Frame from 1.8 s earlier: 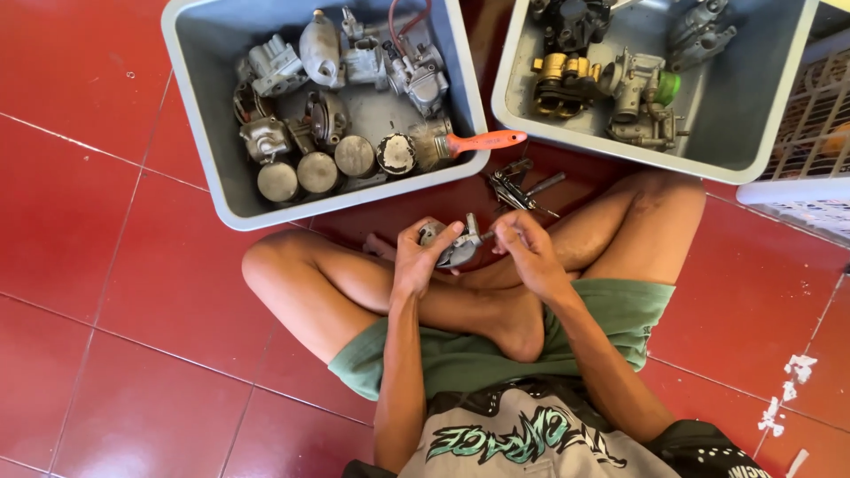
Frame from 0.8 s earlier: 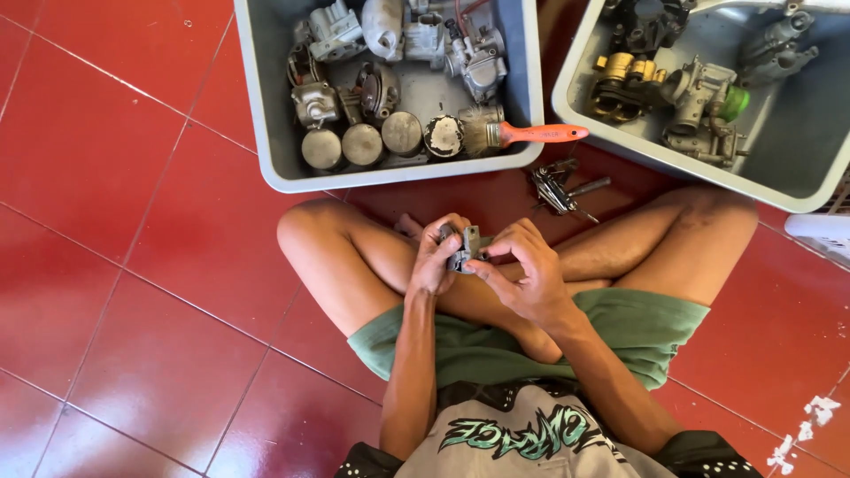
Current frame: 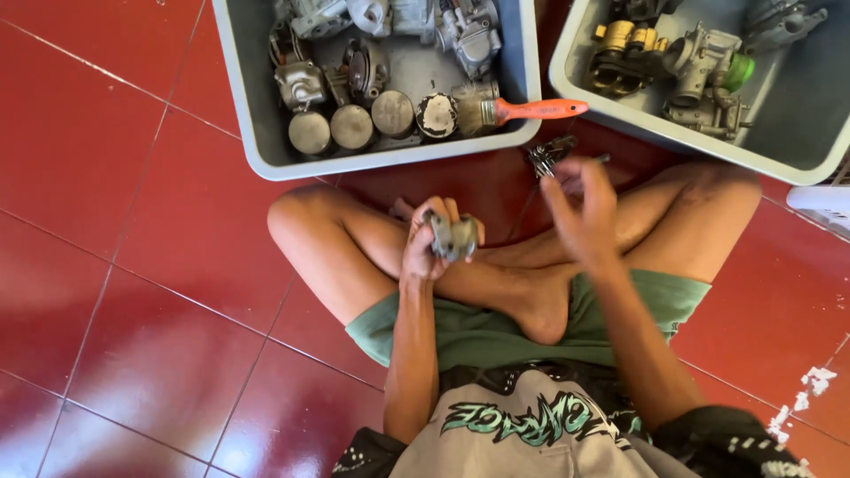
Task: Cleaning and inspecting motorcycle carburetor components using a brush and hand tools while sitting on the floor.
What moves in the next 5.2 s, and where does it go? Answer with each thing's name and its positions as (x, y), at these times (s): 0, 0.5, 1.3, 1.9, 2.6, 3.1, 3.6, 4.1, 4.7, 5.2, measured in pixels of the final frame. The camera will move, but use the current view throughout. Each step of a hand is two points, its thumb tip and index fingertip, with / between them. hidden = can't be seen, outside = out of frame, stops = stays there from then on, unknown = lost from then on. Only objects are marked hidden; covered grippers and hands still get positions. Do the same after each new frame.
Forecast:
grey metal caliper-like part: (453, 236) (457, 204) (438, 194) (435, 189) (444, 194) (446, 190) (441, 190) (445, 192) (452, 191) (432, 186)
folding hex key multi-tool: (547, 159) (543, 158) (563, 224) (512, 259) (525, 259) (529, 243) (538, 257) (534, 263) (533, 242) (525, 226)
left hand: (424, 231)/(446, 232) (436, 200)/(428, 179) (419, 176)/(432, 161) (431, 179)/(433, 172) (448, 182)/(425, 158) (452, 172)/(422, 157) (441, 172)/(418, 157) (450, 177)/(428, 156) (464, 176)/(435, 156) (430, 159)/(403, 157)
right hand: (543, 178)/(555, 171) (535, 173)/(548, 140) (558, 248)/(572, 176) (508, 244)/(491, 220) (513, 254)/(497, 234) (527, 251)/(485, 241) (541, 246)/(519, 219) (536, 252)/(514, 229) (517, 256)/(502, 220) (522, 241)/(490, 225)

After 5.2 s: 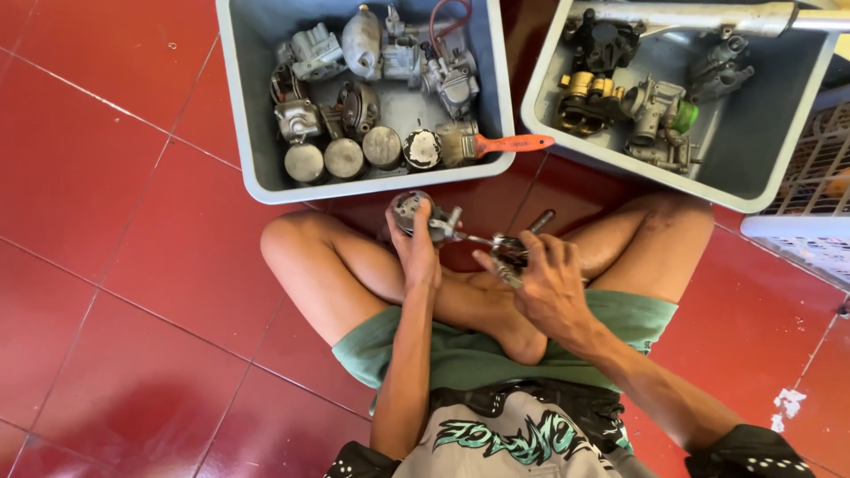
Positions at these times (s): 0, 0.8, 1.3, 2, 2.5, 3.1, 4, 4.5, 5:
folding hex key multi-tool: (513, 254) (510, 278) (517, 286) (516, 260) stops
left hand: (424, 193)/(398, 191) (428, 204)/(411, 191) (451, 213)/(432, 192) (433, 200)/(419, 198) (427, 197)/(410, 196) (433, 200)/(414, 193) (431, 201)/(412, 195) (428, 199)/(410, 193) (423, 200)/(407, 194)
right hand: (510, 267)/(480, 253) (498, 272)/(488, 248) (500, 272)/(489, 262) (535, 281)/(526, 280) (556, 244)/(531, 259) (559, 268)/(547, 267) (558, 248)/(545, 240) (554, 288)/(545, 262) (560, 243)/(531, 246)

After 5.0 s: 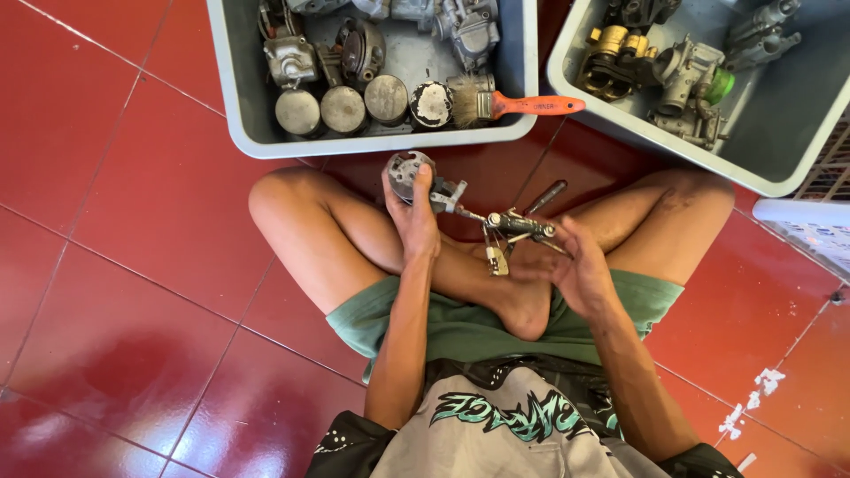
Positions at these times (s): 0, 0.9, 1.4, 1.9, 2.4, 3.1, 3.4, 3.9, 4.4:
left hand: (422, 164)/(404, 156) (414, 172)/(398, 158) (417, 169)/(399, 154) (412, 170)/(397, 159) (417, 169)/(401, 157) (418, 169)/(401, 159) (411, 165)/(393, 154) stops
right hand: (567, 217)/(534, 218) (554, 243)/(537, 247) (549, 230)/(533, 244) (548, 247)/(536, 240) (546, 226)/(524, 259) (556, 232)/(540, 255) (581, 221)/(535, 210) (580, 219)/(551, 189) (553, 250)/(536, 228)

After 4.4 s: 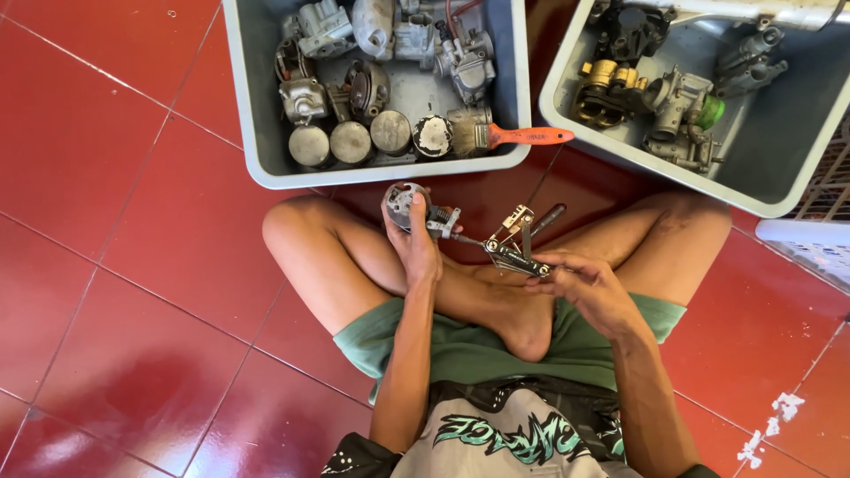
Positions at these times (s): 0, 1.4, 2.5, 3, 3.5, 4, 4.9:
right hand: (551, 275)/(535, 254) (551, 284)/(554, 245) (542, 261)/(533, 269) (566, 250)/(557, 261) (554, 282)/(543, 230) (537, 290)/(535, 251) (554, 252)/(539, 252)

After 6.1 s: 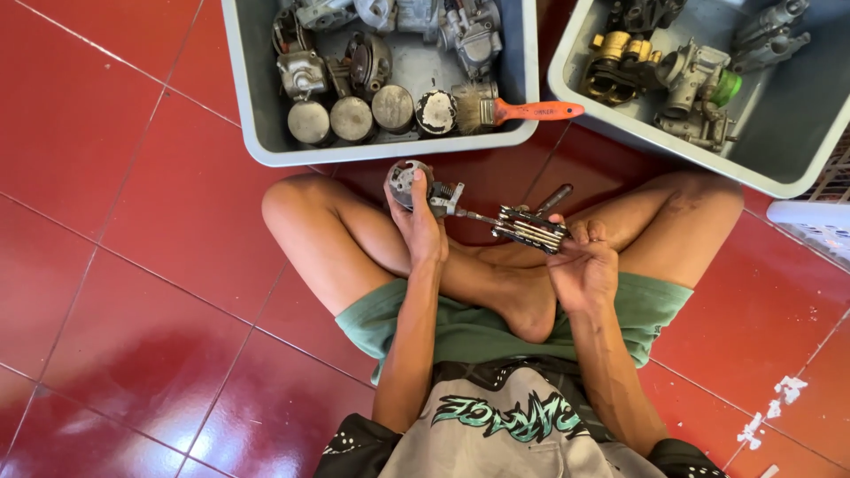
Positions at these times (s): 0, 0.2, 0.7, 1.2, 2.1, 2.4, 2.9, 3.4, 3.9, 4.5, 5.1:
folding hex key multi-tool: (530, 230) (525, 233) (518, 240) (522, 237) (518, 240) (522, 220) (529, 210) (555, 203) (506, 180) (516, 188) (516, 188)
right hand: (571, 244)/(599, 237) (586, 222)/(557, 207) (555, 255)/(550, 236) (553, 228)/(545, 243) (545, 265)/(535, 227) (594, 214)/(565, 218) (585, 216)/(557, 201) (589, 209)/(582, 208) (532, 177)/(538, 165) (476, 199)/(466, 216) (475, 205)/(473, 189)

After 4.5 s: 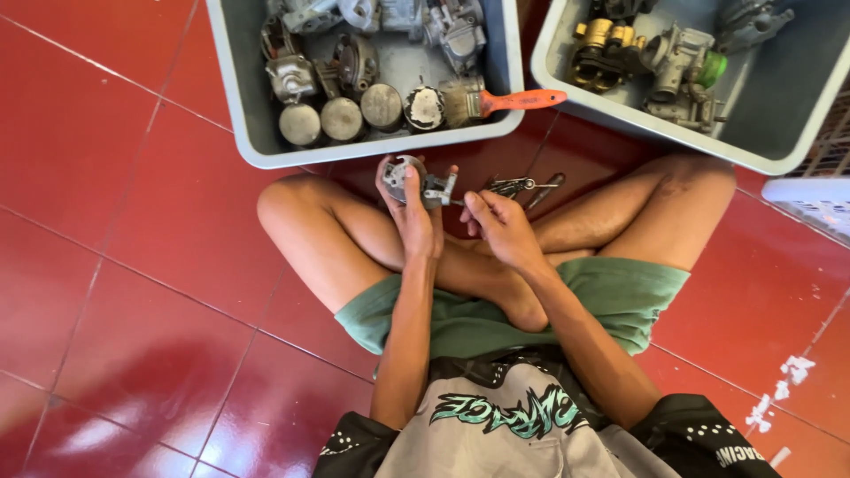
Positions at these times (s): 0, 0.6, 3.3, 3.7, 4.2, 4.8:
grey metal caliper-like part: (417, 183) (416, 179) (442, 230) (455, 229) (455, 204) (440, 116)
orange-handled paintbrush: (502, 101) (502, 101) (502, 101) (502, 101) (516, 86) (577, 146)
left hand: (406, 164)/(386, 154) (404, 164)/(385, 154) (412, 237)/(450, 233) (440, 221)/(456, 190) (435, 187)/(438, 168) (393, 82)/(421, 81)
right hand: (471, 196)/(463, 214) (471, 202)/(468, 186) (624, 87)/(620, 91) (661, 88)/(642, 74) (527, 85)/(551, 91) (584, 134)/(558, 153)

